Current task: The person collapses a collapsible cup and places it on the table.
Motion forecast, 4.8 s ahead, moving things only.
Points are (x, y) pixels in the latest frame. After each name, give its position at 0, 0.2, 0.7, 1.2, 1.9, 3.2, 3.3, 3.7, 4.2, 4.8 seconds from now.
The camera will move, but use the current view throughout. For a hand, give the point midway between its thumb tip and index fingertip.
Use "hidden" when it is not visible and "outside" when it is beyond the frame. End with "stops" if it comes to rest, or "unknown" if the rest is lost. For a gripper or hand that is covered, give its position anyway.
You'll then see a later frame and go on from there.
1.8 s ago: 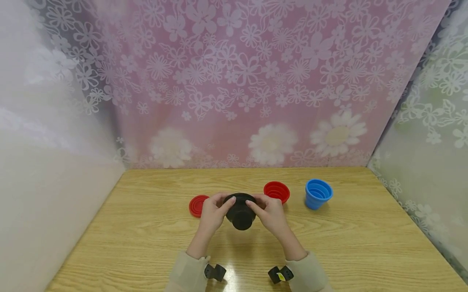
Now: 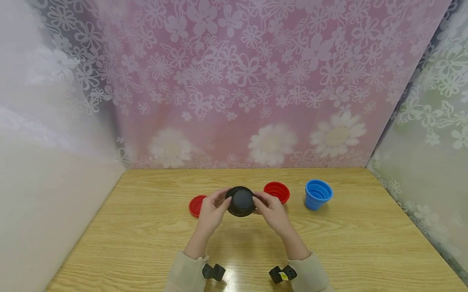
black collapsible cup: (241, 201) (238, 200) (239, 199) (242, 200) (245, 201) (245, 211) (245, 211) (245, 210) (240, 196) (237, 190)
left hand: (237, 193) (235, 191) (236, 191) (239, 193) (240, 195) (240, 204) (240, 205) (241, 203) (233, 188) (232, 185)

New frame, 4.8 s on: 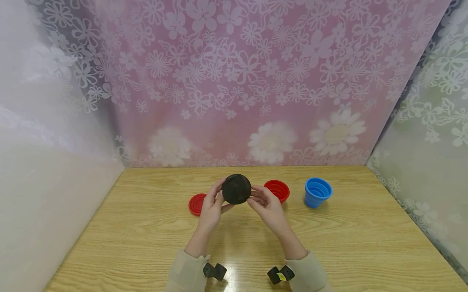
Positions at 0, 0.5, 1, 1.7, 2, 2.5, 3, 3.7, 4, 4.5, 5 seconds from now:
black collapsible cup: (236, 189) (241, 194) (243, 200) (244, 204) stops
left hand: (231, 184) (235, 191) (236, 197) (241, 191) stops

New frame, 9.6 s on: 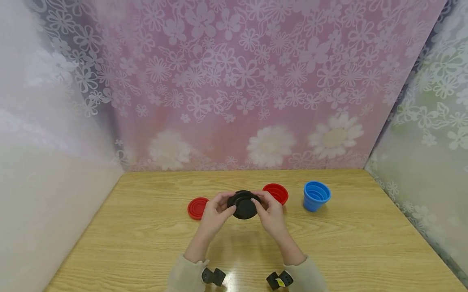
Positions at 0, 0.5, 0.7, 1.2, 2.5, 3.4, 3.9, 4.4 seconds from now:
black collapsible cup: (244, 204) (245, 203) (244, 203) (240, 202) (242, 200) (238, 199) stops
left hand: (241, 200) (243, 199) (243, 198) (238, 196) (241, 197) (236, 194) stops

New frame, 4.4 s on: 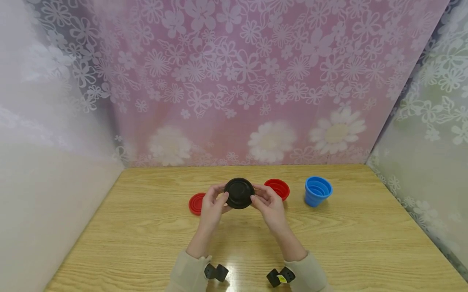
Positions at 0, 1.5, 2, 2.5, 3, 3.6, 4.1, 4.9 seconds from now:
black collapsible cup: (239, 193) (239, 193) (240, 196) (241, 200) (242, 205) (242, 210) stops
left hand: (234, 189) (233, 187) (235, 190) (235, 194) (241, 191) (245, 197) (245, 199) (243, 195)
right hand: (256, 192) (253, 192) (256, 192) (257, 193) (254, 194) (251, 198) (250, 200) (253, 196)

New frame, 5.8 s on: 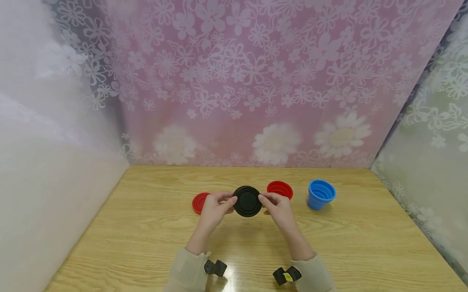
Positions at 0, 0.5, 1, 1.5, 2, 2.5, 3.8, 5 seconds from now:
black collapsible cup: (246, 201) (245, 201) (240, 197) (237, 198) (236, 199) (237, 201) stops
left hand: (241, 196) (241, 198) (234, 197) (232, 196) (232, 198) (233, 202) (236, 196) (272, 194)
right hand: (263, 195) (261, 196) (257, 193) (252, 195) (251, 197) (251, 199) (258, 205) (296, 199)

